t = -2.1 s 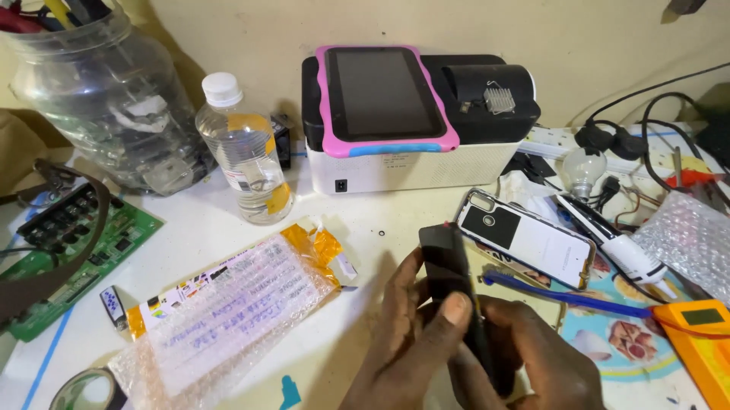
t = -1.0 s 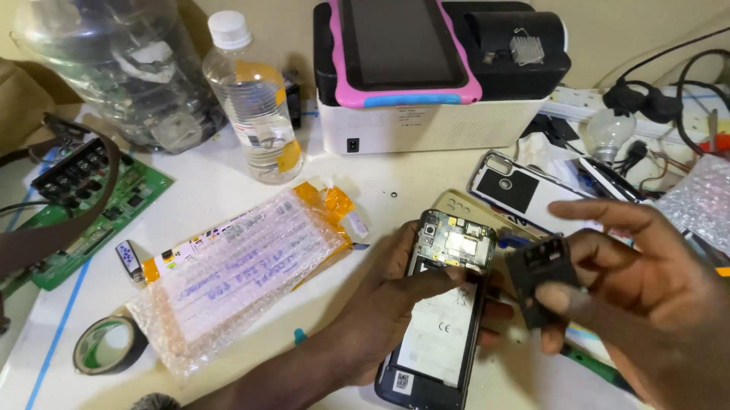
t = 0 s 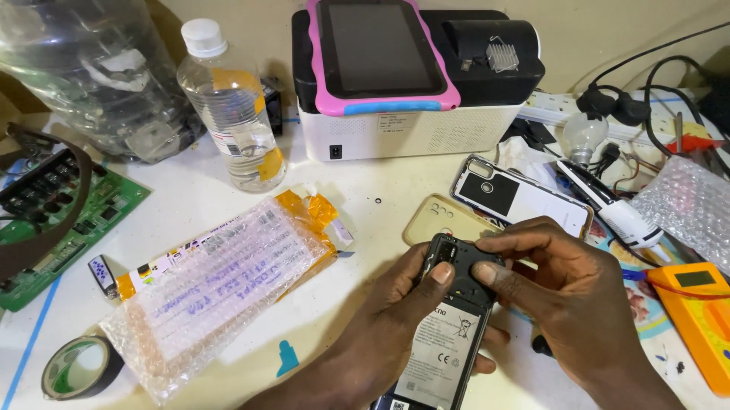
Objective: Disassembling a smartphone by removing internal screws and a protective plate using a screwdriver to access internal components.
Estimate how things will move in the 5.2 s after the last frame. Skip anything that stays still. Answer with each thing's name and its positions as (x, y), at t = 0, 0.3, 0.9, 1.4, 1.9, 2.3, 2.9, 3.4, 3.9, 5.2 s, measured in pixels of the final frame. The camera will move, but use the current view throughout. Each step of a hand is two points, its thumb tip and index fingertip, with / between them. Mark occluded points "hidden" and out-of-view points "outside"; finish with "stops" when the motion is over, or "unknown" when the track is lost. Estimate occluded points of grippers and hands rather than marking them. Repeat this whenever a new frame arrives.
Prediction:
opened Tecno smartphone: (443, 333) (442, 330) (442, 325) (471, 310) (468, 323) (456, 329) (436, 328) (419, 311) (414, 321) (414, 315)
black protective plate: (462, 271) (459, 272) (453, 278) (475, 296) (475, 288) (465, 284) (448, 274) (417, 247) (410, 250) (394, 243)
green-handled screwdriver: (542, 345) (542, 345) (542, 345) (542, 345) (542, 345) (542, 345) (542, 345) (626, 359) (682, 264) (614, 277)
left hand: (453, 264)/(477, 256) (444, 254)/(470, 263) (432, 247)/(470, 254) (465, 270)/(507, 240) (466, 260)/(509, 261) (444, 253)/(485, 258) (420, 245)/(455, 244) (431, 254)/(451, 224) (441, 272)/(465, 259) (454, 279)/(451, 239)
right hand: (483, 271)/(484, 247) (485, 272)/(492, 260) (485, 283)/(485, 259) (514, 301)/(516, 258) (500, 289)/(495, 270) (477, 295)/(468, 264) (595, 239)/(584, 229) (587, 341)/(593, 344) (660, 250)/(666, 238) (617, 283)/(622, 260)

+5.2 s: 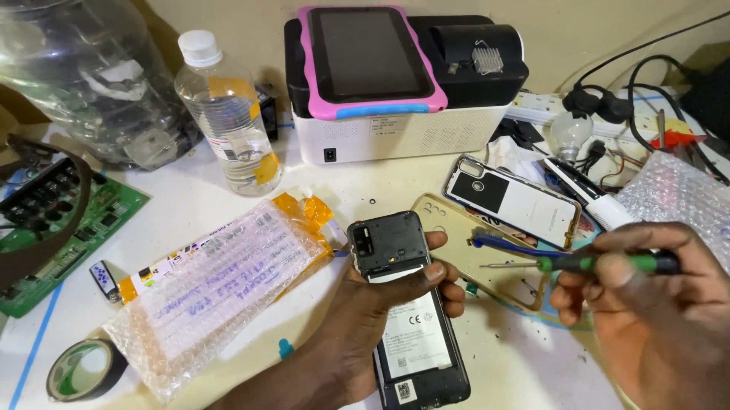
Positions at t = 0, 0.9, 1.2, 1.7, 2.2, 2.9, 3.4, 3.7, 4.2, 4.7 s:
opened Tecno smartphone: (408, 311) (408, 307) (409, 307) (418, 316) (424, 326) (431, 320) (423, 321) (424, 332) (426, 339) (427, 338)
black protective plate: (388, 243) (383, 238) (383, 239) (412, 248) (427, 265) (436, 264) (430, 261) (435, 273) (443, 282) (472, 245)
green-handled screwdriver: (582, 263) (556, 287) (555, 288) (558, 269) (541, 267) (560, 268) (531, 224) (485, 255) (460, 324) (525, 284)
left hand: (446, 275)/(443, 237) (442, 265)/(437, 230) (441, 265)/(436, 229) (434, 253)/(467, 264) (436, 264)/(445, 224) (442, 263)/(455, 225) (390, 229)/(464, 252) (384, 231)/(486, 310) (399, 232)/(485, 244) (392, 233)/(484, 297)
right hand: (601, 274)/(606, 252) (539, 275)/(585, 278) (538, 280)/(588, 278) (534, 263)/(573, 254) (518, 265)/(564, 246) (533, 266)/(587, 245) (531, 254)/(553, 230) (442, 303)/(447, 240) (451, 304)/(439, 243) (504, 252)/(494, 233)

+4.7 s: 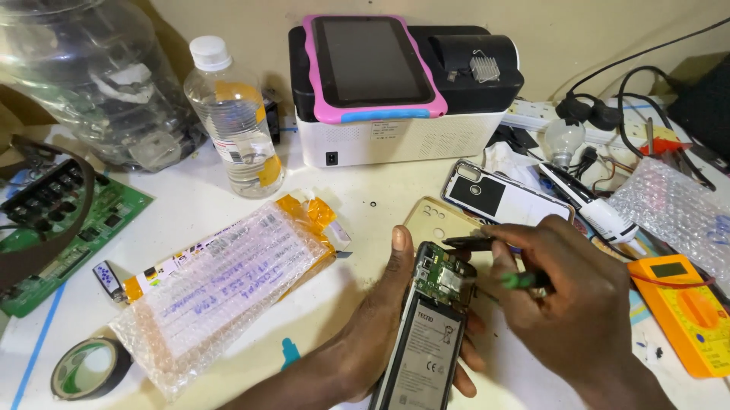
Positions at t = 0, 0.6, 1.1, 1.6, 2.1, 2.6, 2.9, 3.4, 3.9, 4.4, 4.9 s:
opened Tecno smartphone: (427, 334) (420, 326) (417, 323) (419, 324) (419, 327) (418, 330) (421, 329) (417, 326) (424, 326) stops
black protective plate: (470, 243) (484, 236) (481, 236) stops
green-handled screwdriver: (520, 280) (556, 245) (561, 260) (540, 283) (545, 281) (543, 314) (533, 329) (528, 308) (553, 247) (524, 295) (524, 298)
left hand: (393, 231)/(481, 294) (383, 230)/(472, 288) (390, 227)/(469, 278) (393, 231)/(470, 283) (391, 237)/(472, 323) (394, 237)/(472, 287) (395, 239)/(472, 323) (381, 233)/(473, 313) (452, 301)/(469, 267) (465, 330)/(466, 255) (466, 323)/(468, 253)
right hand: (500, 251)/(491, 233) (552, 240)/(518, 215) (533, 257)/(511, 251) (533, 260)/(531, 255) (541, 262)/(541, 257) (519, 272)/(520, 274) (521, 275)/(528, 290) (526, 286)/(502, 250) (550, 269)/(559, 221) (528, 297)/(511, 265) (526, 298)/(509, 268)

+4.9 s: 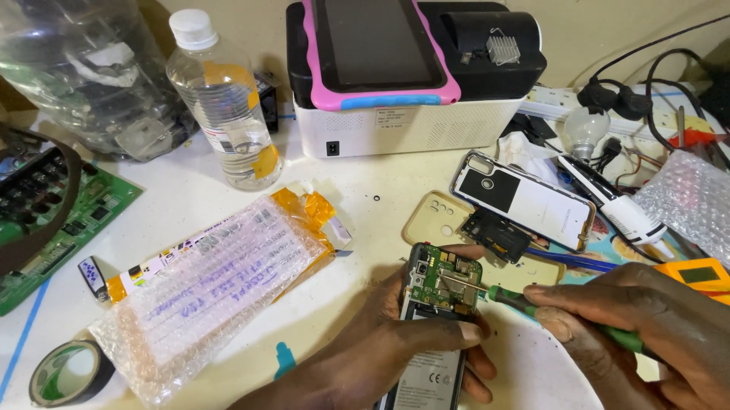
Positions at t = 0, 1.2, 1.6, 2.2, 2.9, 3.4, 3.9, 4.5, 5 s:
green-handled screwdriver: (547, 311) (520, 271) (520, 261) (531, 250) (526, 261) (549, 265) (555, 263) (537, 263) (544, 270)
left hand: (480, 337)/(483, 256) (481, 343)/(471, 270) (470, 338)/(467, 272) (473, 339)/(464, 288) (478, 342)/(465, 289) (476, 326)/(477, 264) (476, 326)/(474, 264) (479, 331)/(471, 272) (483, 337)/(474, 276)
right hand: (550, 311)/(530, 276) (511, 289)/(509, 231) (509, 268)/(505, 244) (517, 271)/(521, 225) (529, 283)/(536, 244) (539, 278)/(546, 249) (543, 279)/(550, 246) (545, 276)/(540, 254) (541, 277)/(541, 255)

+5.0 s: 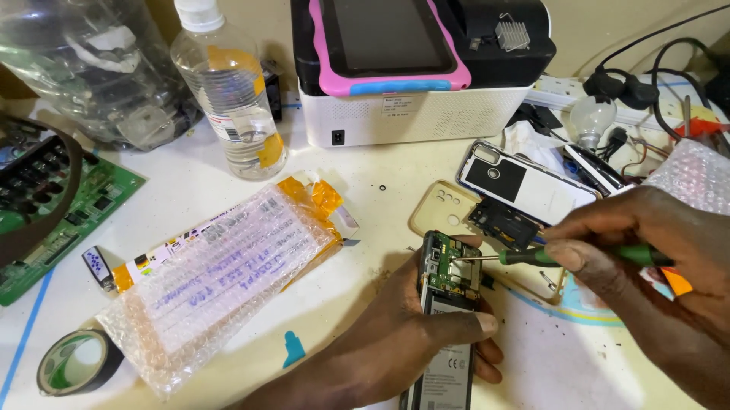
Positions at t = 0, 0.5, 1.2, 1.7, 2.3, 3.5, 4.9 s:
black protective plate: (503, 223) (503, 223) (503, 223) (516, 216) (477, 277) (533, 258) (481, 261)
green-handled screwdriver: (559, 256) (584, 249) (591, 198) (569, 226) (622, 217) (633, 213) (627, 237)
left hand: (497, 323)/(485, 264) (496, 324)/(477, 274) (473, 303)/(489, 299) (477, 305)/(452, 231) (485, 318)/(471, 240) (466, 284)/(472, 235) (450, 277)/(469, 245)
right hand: (556, 263)/(555, 242) (585, 260)/(576, 236) (563, 215)/(577, 226) (528, 231)/(528, 223) (514, 270)/(589, 271) (556, 251)/(609, 252) (507, 271)/(587, 278)

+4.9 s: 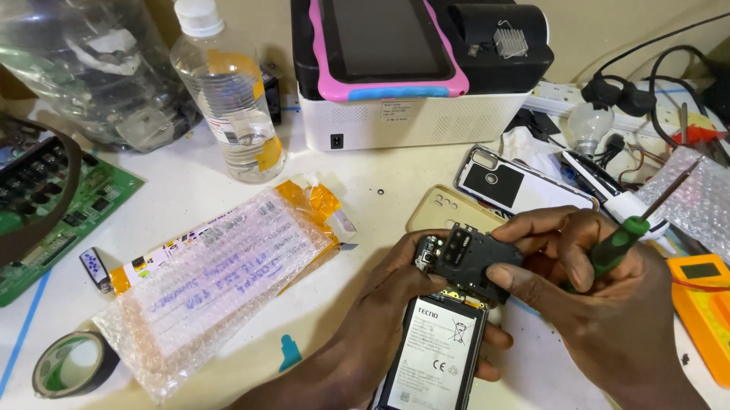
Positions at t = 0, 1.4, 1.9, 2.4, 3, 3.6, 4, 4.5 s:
opened Tecno smartphone: (440, 330) (441, 336) (452, 334) (455, 337) (447, 336) (453, 326) (459, 325) (461, 326)
black protective plate: (477, 262) (456, 275) (469, 282) (470, 289) (456, 284) (462, 281) (467, 280) (468, 279)
green-handled screwdriver: (622, 240) (575, 285) (580, 238) (608, 242) (561, 214) (600, 233) (551, 283) (543, 279)
left hand: (447, 278)/(466, 247) (431, 247)/(462, 242) (444, 256)/(477, 247) (463, 264)/(496, 265) (463, 284)/(464, 269) (465, 280)/(466, 266) (474, 279)/(477, 263) (474, 279)/(476, 266)
right hand: (504, 273)/(582, 280) (485, 263)/(543, 306) (496, 264)/(548, 283) (499, 272)/(566, 290) (569, 234)/(537, 222) (626, 249)/(610, 238) (581, 291)/(563, 256) (561, 286)/(542, 254)

